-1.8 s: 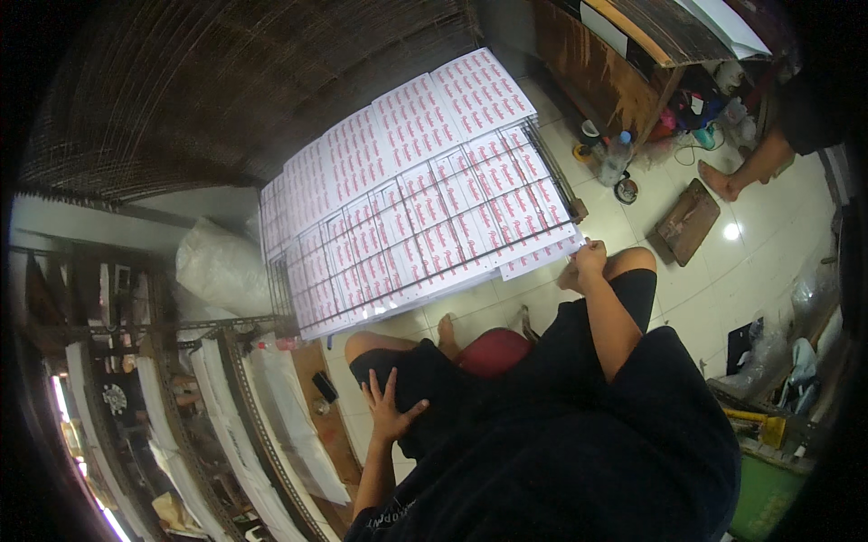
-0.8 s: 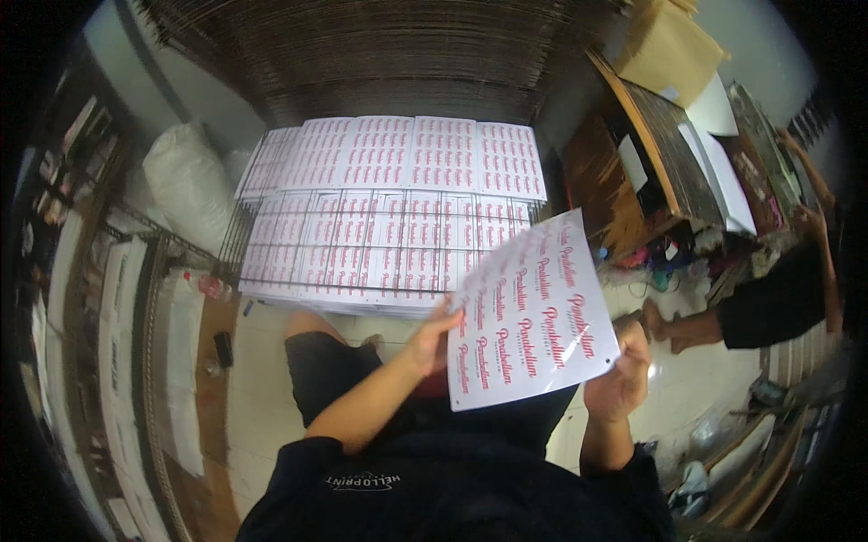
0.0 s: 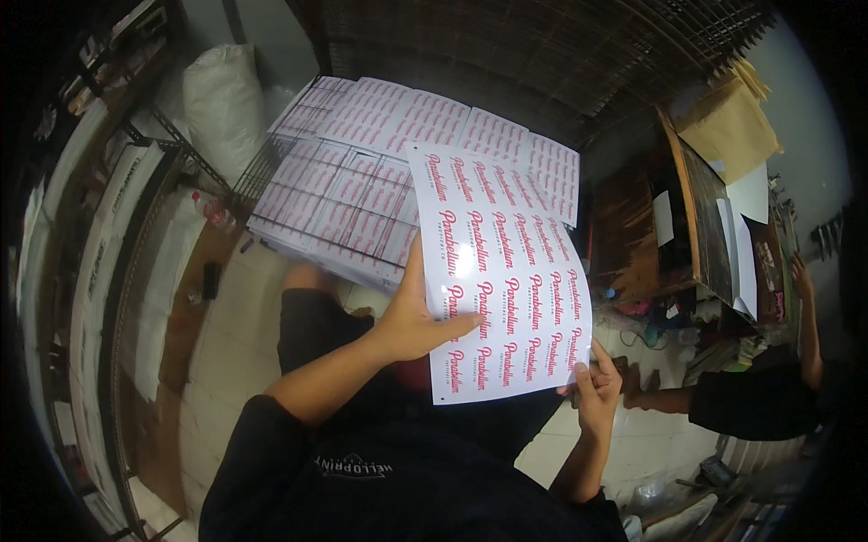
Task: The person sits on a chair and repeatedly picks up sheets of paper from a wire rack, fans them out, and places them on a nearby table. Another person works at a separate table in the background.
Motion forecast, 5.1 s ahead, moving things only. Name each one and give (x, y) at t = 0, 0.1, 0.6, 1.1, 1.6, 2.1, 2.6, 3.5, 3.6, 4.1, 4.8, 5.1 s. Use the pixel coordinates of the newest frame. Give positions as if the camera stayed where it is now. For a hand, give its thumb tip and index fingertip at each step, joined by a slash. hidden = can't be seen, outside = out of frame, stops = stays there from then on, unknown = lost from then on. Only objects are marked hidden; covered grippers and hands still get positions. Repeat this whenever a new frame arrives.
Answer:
stack of white sheets with red logos: (505, 278) (502, 277) (493, 268) (425, 277) (392, 282) (392, 288) (391, 284) (367, 262) (372, 262) (426, 227) (427, 267) (348, 254)
white sheets with red logos: hidden hidden hidden (523, 266) (516, 269) (514, 269) (508, 272) (543, 334) (559, 335) (485, 228) hidden hidden
left hand: (472, 314)/(446, 220) (479, 314)/(445, 220) (456, 284)/(432, 230) (388, 297)/(377, 255) (362, 283)/(355, 258) (366, 284)/(356, 258) (362, 285)/(354, 252) (333, 265)/(308, 234) (341, 267)/(322, 231) (352, 260)/(383, 252) (370, 279)/(383, 254) (306, 270)/(328, 246)
right hand: (580, 364)/(587, 337) (580, 366)/(588, 338) (560, 363)/(565, 334) (511, 359)/(516, 340) (521, 314)/(528, 318) (523, 314)/(521, 315) (519, 316)/(519, 315) (586, 349)/(582, 330) (604, 341)/(600, 318) (543, 304)/(546, 260) (492, 347)/(498, 309) (540, 318)/(544, 308)

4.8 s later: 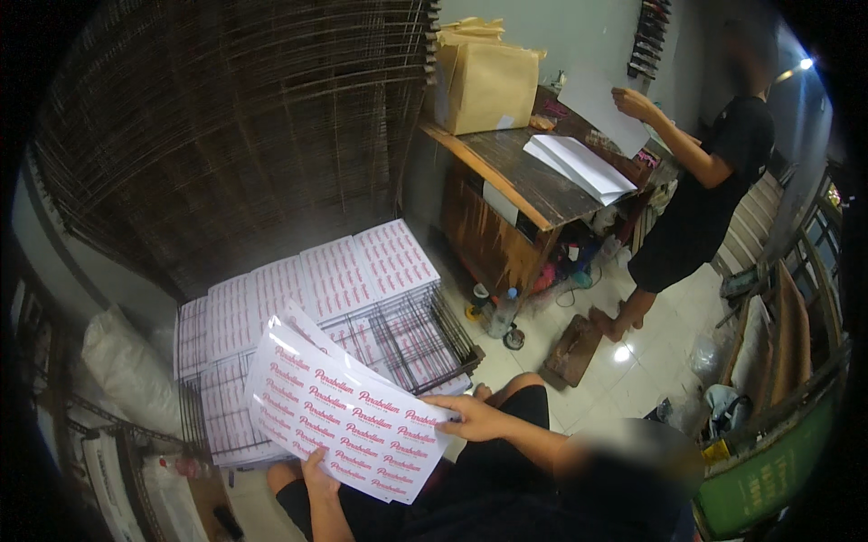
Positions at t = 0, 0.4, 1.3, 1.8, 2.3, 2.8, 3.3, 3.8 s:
stack of white sheets with red logos: (347, 413) (294, 444) (309, 469) (310, 463) (310, 461) (313, 466) stops
left hand: (321, 451)/(317, 426) (275, 475)/(278, 448) (289, 493)/(290, 476) (288, 495)/(288, 478) (286, 494)/(295, 482) (288, 496)/(294, 482) (290, 503)/(293, 486) (288, 495)/(296, 477)
right hand: (439, 429)/(417, 401) (463, 373)/(461, 363) (470, 377)/(483, 374) (467, 379)/(479, 376) (467, 380)/(479, 376) (469, 381)/(482, 376) stops

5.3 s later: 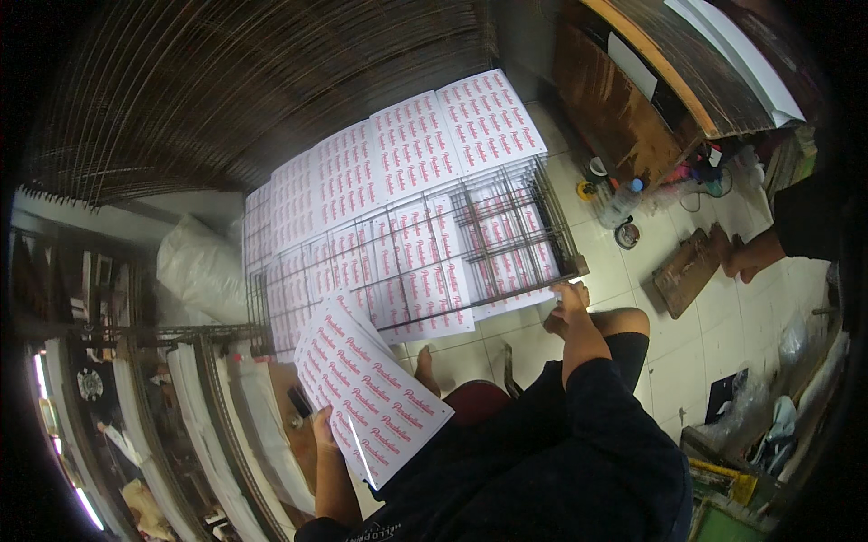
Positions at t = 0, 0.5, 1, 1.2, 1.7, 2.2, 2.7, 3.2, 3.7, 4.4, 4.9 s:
stack of white sheets with red logos: (366, 393) (374, 381) (384, 361) (394, 348) (414, 352) (332, 352) (354, 420) (355, 426) (359, 425) (370, 407) (374, 367)
white sheets with red logos: (513, 268) (524, 264) (555, 316) (525, 299) (373, 272) hidden hidden hidden hidden hidden hidden
white sheets with red logos: hidden hidden (505, 262) (505, 262) (505, 262) (505, 262) (505, 262) (519, 254) (518, 256) (461, 350) (250, 329)
left hand: (326, 408)/(337, 393) (336, 400)/(345, 386) (348, 382)/(357, 365) (361, 367)/(364, 347) (334, 349)/(368, 314) (319, 383)/(325, 343) (320, 436)/(326, 423) (319, 438)/(329, 429) (319, 438)/(327, 430) (340, 425)/(346, 413) (323, 387)/(341, 355)
right hand: (553, 290)/(567, 287) (558, 288)/(567, 288) (603, 293)/(612, 278) (570, 262)/(582, 243) (485, 324)/(493, 265) (459, 409)/(443, 369) (571, 291)/(576, 293) (554, 294)/(570, 283) (553, 299)/(566, 288) (563, 293)/(574, 266) (420, 360)/(423, 294)

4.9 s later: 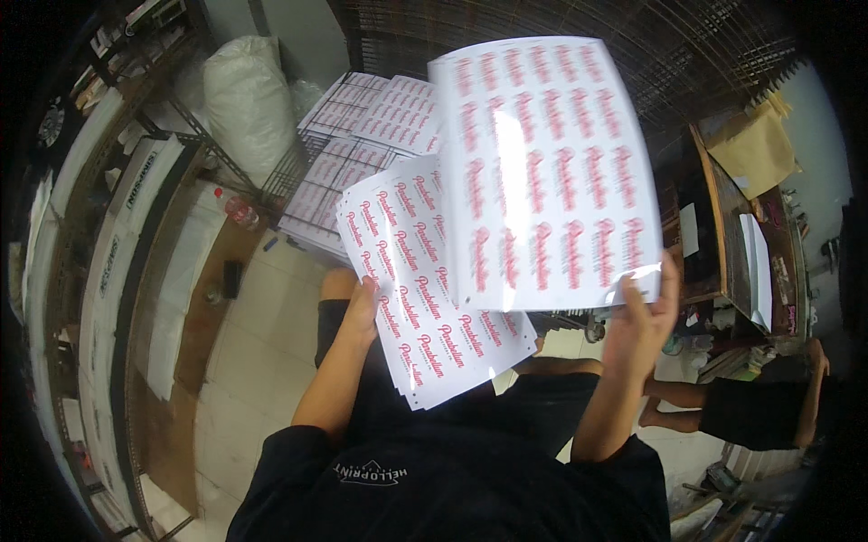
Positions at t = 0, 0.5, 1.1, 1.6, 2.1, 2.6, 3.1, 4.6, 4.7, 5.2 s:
stack of white sheets with red logos: (427, 291) (352, 311) (355, 345) (359, 344) (358, 344) (358, 345) (361, 347) (343, 349) (343, 355) (323, 364)
white sheets with red logos: (479, 250) (479, 250) (476, 250) (476, 252) (476, 251) (478, 253) (506, 306) hidden hidden hidden
left hand: (367, 276)/(390, 261) (312, 330)/(320, 315) (315, 350)/(322, 341) (317, 347)/(324, 337) (317, 347)/(323, 336) (317, 348)/(321, 335) (321, 350)/(330, 342) (301, 363)/(303, 350) (301, 367)/(303, 355) (284, 368)/(296, 361)
right hand: (620, 285)/(646, 251) (524, 315)/(535, 305) (486, 299)/(498, 305) (489, 301)/(496, 308) (490, 300)/(491, 308) (488, 302)/(490, 304) (571, 310)/(569, 302) (423, 370)/(419, 345) (466, 319)/(472, 317) (473, 327)/(470, 325)

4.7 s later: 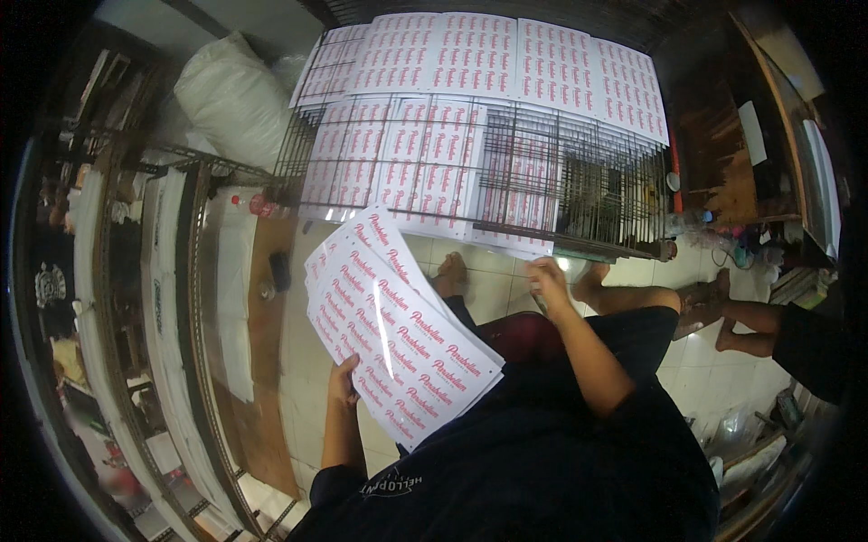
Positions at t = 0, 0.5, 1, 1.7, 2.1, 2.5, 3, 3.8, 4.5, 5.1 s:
stack of white sheets with red logos: (399, 332) (380, 346) (371, 353) (387, 338) (405, 323) (410, 358) (398, 317) (490, 137) (558, 157) (571, 139)
white sheets with red logos: (518, 196) (517, 200) (528, 197) (526, 222) (567, 233) (321, 241) hidden hidden hidden hidden
left hand: (356, 357)/(359, 340) (339, 365)/(352, 349) (332, 362)/(347, 348) (341, 358)/(360, 346) (357, 347)/(366, 331) (362, 339)/(369, 326) (366, 343)/(365, 319) (466, 193)/(386, 172) (501, 147)/(522, 122) (503, 102)/(517, 85)
right hand: (524, 267)/(530, 261) (536, 262)/(533, 260) (541, 260)/(536, 257) (543, 273)/(542, 269) (635, 220)/(636, 192) (533, 313)/(554, 223) (465, 330)/(475, 280) (579, 146)/(558, 126) (600, 169)/(594, 138) (621, 148)/(614, 130)

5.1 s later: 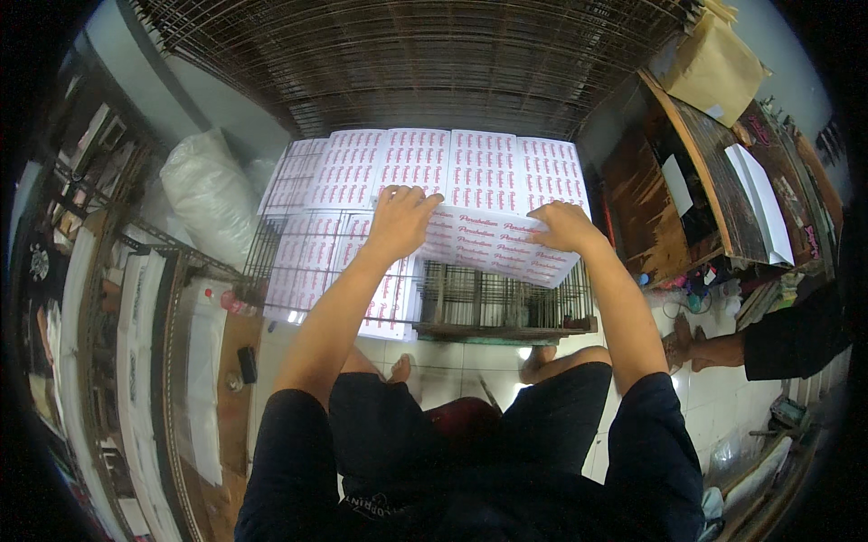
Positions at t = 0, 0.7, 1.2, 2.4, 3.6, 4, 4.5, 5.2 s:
stack of white sheets with red logos: (486, 241) (475, 270) (479, 276) (479, 257) (477, 272) (474, 276) (487, 250) (726, 157)
left hand: (425, 217)/(437, 200) (417, 264)/(367, 252) (424, 279)/(407, 265) (412, 258)/(402, 229) (418, 267)/(396, 250) (416, 280)/(396, 257) (424, 261)/(397, 248) (658, 121)/(642, 95)
right hand: (533, 240)/(527, 225) (555, 271)/(605, 260) (537, 288)/(541, 277) (545, 274)/(558, 247) (536, 289)/(548, 263) (532, 291)/(540, 264) (540, 277)/(541, 268) (764, 228)/(768, 218)

